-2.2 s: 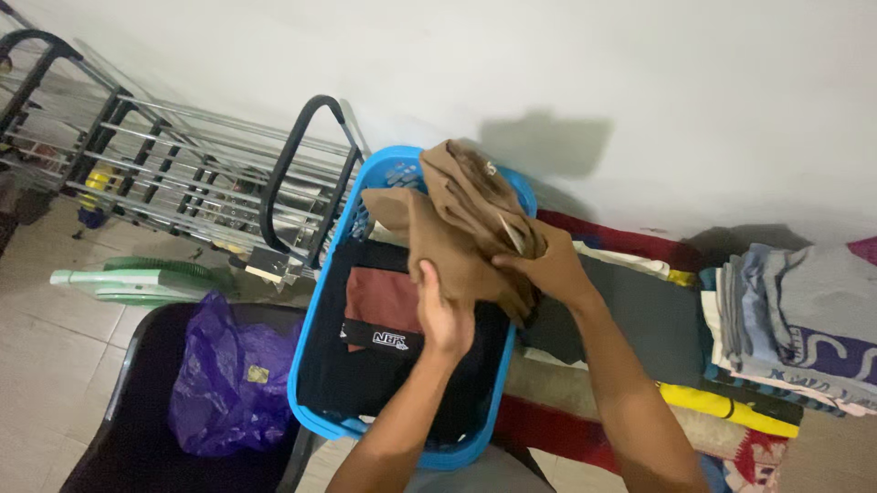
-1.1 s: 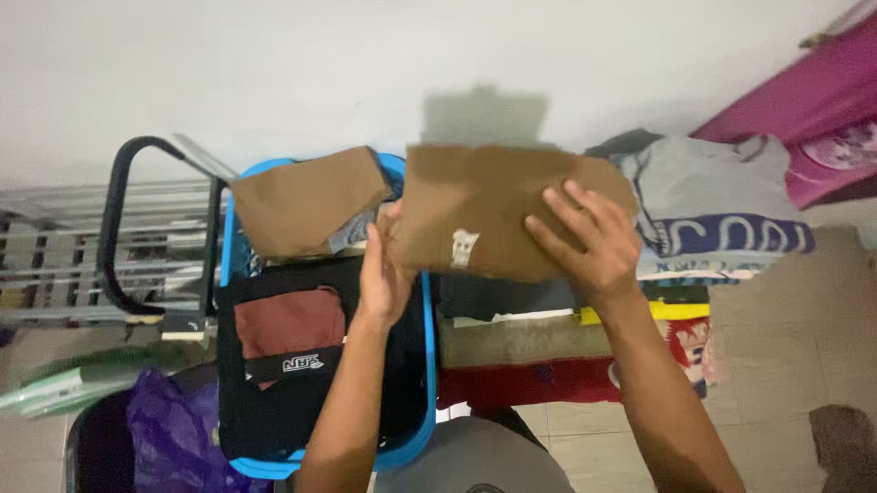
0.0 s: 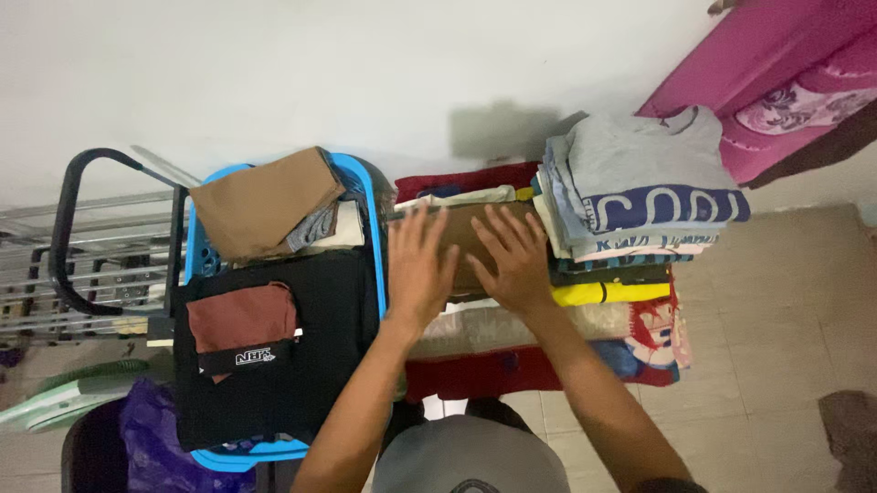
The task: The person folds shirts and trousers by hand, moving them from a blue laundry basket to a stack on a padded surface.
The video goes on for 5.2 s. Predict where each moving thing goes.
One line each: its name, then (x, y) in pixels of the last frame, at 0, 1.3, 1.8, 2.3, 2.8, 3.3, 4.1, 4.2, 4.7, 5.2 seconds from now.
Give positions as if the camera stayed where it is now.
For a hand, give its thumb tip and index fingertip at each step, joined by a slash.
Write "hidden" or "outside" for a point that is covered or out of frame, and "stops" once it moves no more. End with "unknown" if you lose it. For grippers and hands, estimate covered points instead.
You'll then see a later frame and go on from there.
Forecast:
tan folded trousers: (265, 203) (272, 197) (276, 207) (187, 179) (432, 208) (450, 228) (444, 229) stops
stack of folded shirts with grey printed T-shirt: (644, 192) (644, 192) (644, 192) (644, 192) (644, 192) (644, 192) (644, 192) (644, 192) (644, 192) (627, 196)
left hand: (454, 249)/(442, 212) (224, 200)/(194, 198) (265, 215)/(227, 206) (150, 219)/(174, 173) (344, 246)/(384, 219) (415, 256)/(426, 238) (419, 296)/(406, 295) (446, 305)/(431, 303) (679, 191)/(696, 142) (683, 254)/(717, 180)
right hand: (464, 265)/(471, 223) (308, 184)/(341, 159) (287, 190)/(323, 163) (210, 180)/(232, 124) (483, 173)/(530, 156) (466, 270)/(474, 214) (484, 278)/(464, 223) (477, 279)/(463, 220) (518, 304)/(538, 262) (684, 307)/(646, 289)

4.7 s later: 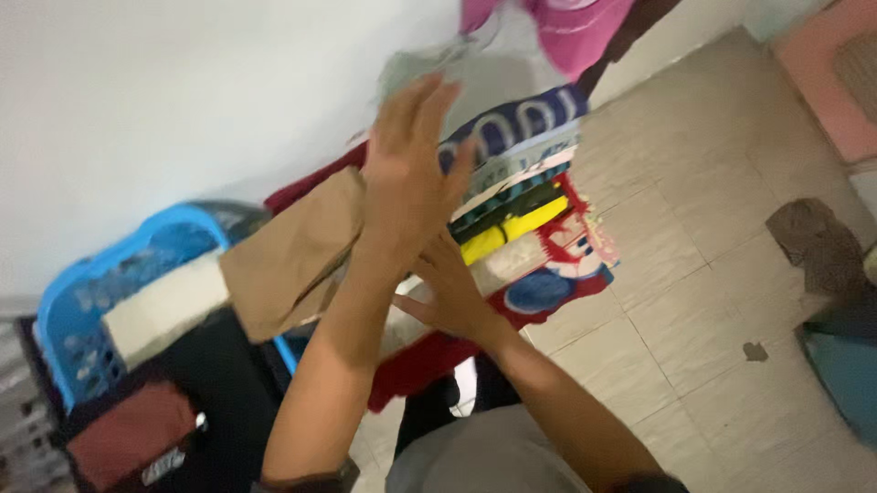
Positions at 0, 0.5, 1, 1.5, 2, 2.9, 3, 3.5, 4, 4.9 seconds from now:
stack of folded shirts with grey printed T-shirt: (493, 130) (476, 143) (435, 148) (444, 152) (440, 147) (433, 114) (435, 117) (434, 112) (452, 104) (452, 104)
left hand: (469, 143)/(452, 88) (532, 190)/(531, 104) (485, 158)/(473, 76) (475, 154)/(458, 76) (457, 151)/(436, 81) (467, 150)/(463, 70) (467, 146)/(464, 65) (468, 147)/(462, 64) (468, 170)/(428, 105) (369, 329)/(338, 321)
right hand: (399, 299)/(398, 251) (583, 226)/(546, 220) (558, 223)/(532, 213) (513, 217)/(517, 198) (532, 193)/(508, 190) (499, 160)/(477, 153) (497, 161)/(470, 149) (507, 209)/(495, 203) (529, 221)/(551, 207) (354, 318)/(285, 255)

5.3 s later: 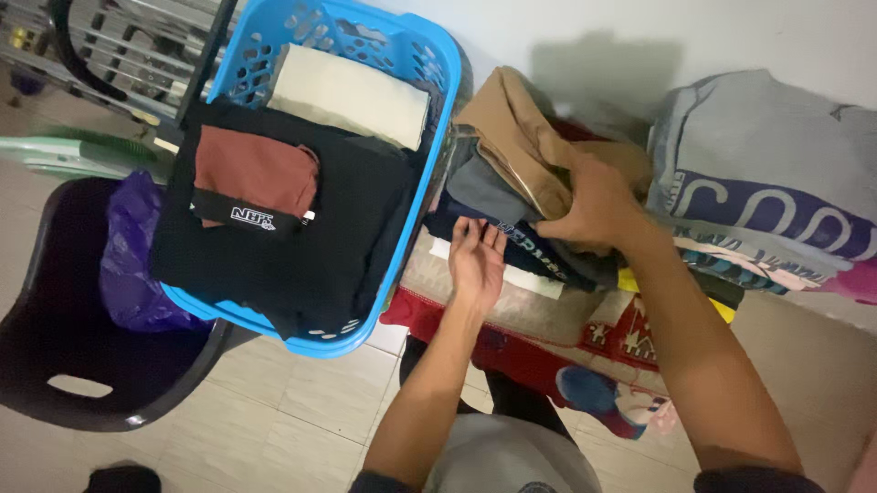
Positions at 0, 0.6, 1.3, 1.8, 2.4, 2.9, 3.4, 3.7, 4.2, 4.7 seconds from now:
tan folded trousers: (541, 153) (537, 157) (527, 182) (482, 286) hidden hidden hidden hidden hidden hidden
dark grey folded garment: (482, 188) (482, 188) (471, 267) hidden hidden hidden hidden hidden hidden hidden
folded navy and white shirts: (507, 249) (507, 249) (507, 249) (507, 249) (507, 249) (559, 249) (668, 246) outside outside (792, 154)
left hand: (479, 225)/(472, 215) (482, 245)/(473, 230) (481, 237)/(503, 192) unknown
right hand: (540, 229)/(547, 148) (533, 214)/(538, 139) (510, 287)/(520, 194) (446, 391)/(461, 286) (523, 249)/(516, 264) (533, 221)/(533, 216) (572, 192)/(577, 181) (820, 171)/(806, 142) (824, 184)/(810, 174) (872, 218)/outside

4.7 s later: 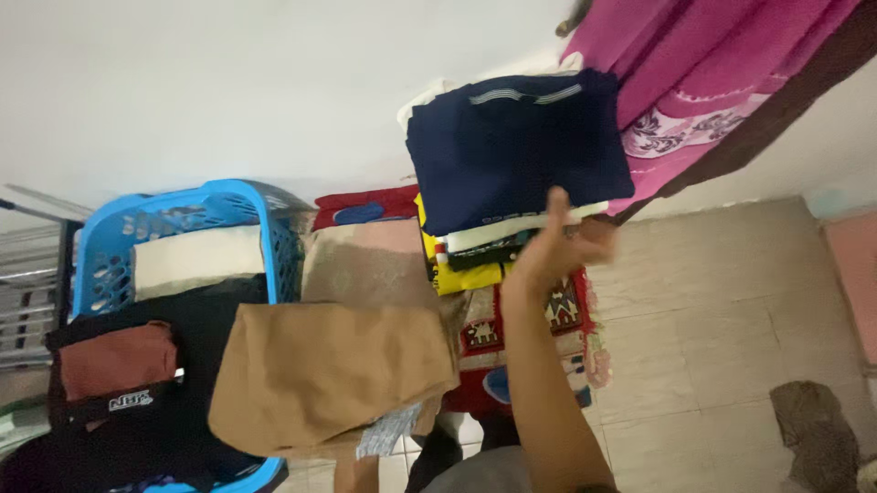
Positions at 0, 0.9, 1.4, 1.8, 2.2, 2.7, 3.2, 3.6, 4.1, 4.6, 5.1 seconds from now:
tan folded trousers: hidden (293, 242) (352, 218) (341, 220) stops
cream folded trousers: (199, 260) (199, 260) (199, 260) (199, 260) (199, 260) (199, 260) (199, 260) (199, 260) (199, 260) (184, 268) (120, 274)
right hand: (559, 189)/(603, 195) (273, 283)/(267, 223) (321, 247)/(319, 207) (324, 260)/(322, 216) (358, 234)/(367, 194) (355, 235)/(367, 191) (313, 321)/(328, 272) (166, 416)/(158, 372) (140, 287)/(147, 271) (181, 285)/(173, 227) (124, 278)/(106, 254)

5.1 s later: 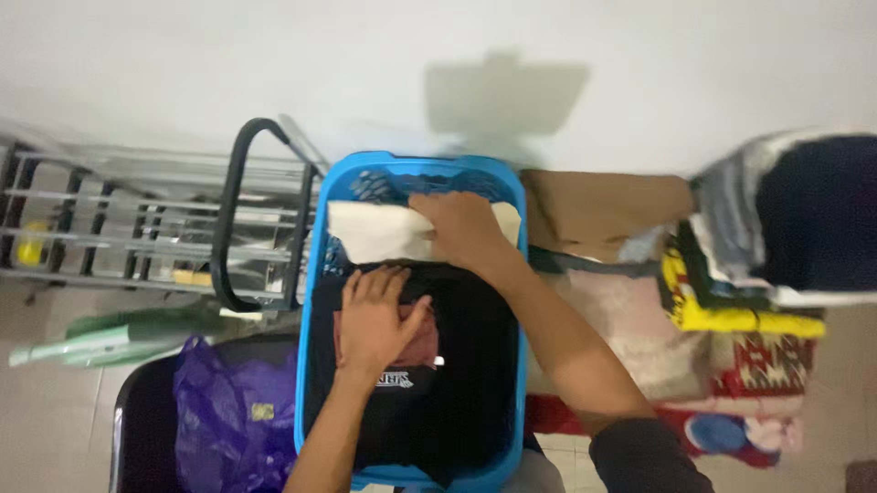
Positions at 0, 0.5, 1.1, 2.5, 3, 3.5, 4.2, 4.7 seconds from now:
cream folded trousers: (418, 230) (546, 298) (602, 210) (638, 192) (638, 192) (638, 192) hidden hidden
olive folded trousers: hidden (387, 231) (387, 231) (413, 225) (419, 230) (468, 206) (632, 206) (595, 207)
left hand: (426, 299)/(406, 269) (501, 335)/(530, 304) (594, 241)/(602, 240) (454, 274)/(432, 273) (452, 274)/(433, 271) (468, 284)/(437, 245) (620, 251)/(605, 225) (604, 230)/(574, 232)
right hand: (424, 236)/(414, 207) (587, 328)/(593, 256) (594, 228)/(598, 182) (417, 237)/(419, 190) (406, 249)/(399, 213) (482, 207)/(504, 142) (633, 211)/(668, 137) (609, 208)/(611, 174)

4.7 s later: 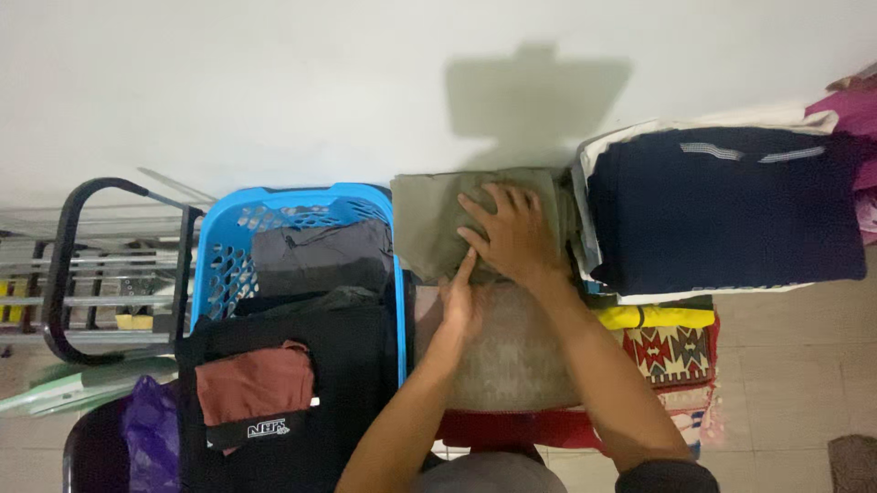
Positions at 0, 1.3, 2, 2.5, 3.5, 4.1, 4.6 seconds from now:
olive folded trousers: (477, 223) (527, 204) (527, 204) (527, 204) hidden hidden hidden
grey folded trousers: (322, 256) (337, 248) (320, 252) (253, 280) (480, 209) (475, 219) (475, 219)
left hand: (471, 252)/(458, 251) (308, 302)/(293, 304) (311, 301)/(298, 303) (276, 289)/(291, 274) (434, 245)/(490, 222) (457, 218)/(457, 180) (456, 227)/(454, 202)
right hand: (464, 233)/(466, 196) (316, 264)/(305, 227) (291, 256)/(277, 238) (247, 302)/(267, 232) (444, 221)/(466, 165) (459, 221)/(468, 176) (479, 214)/(488, 186)

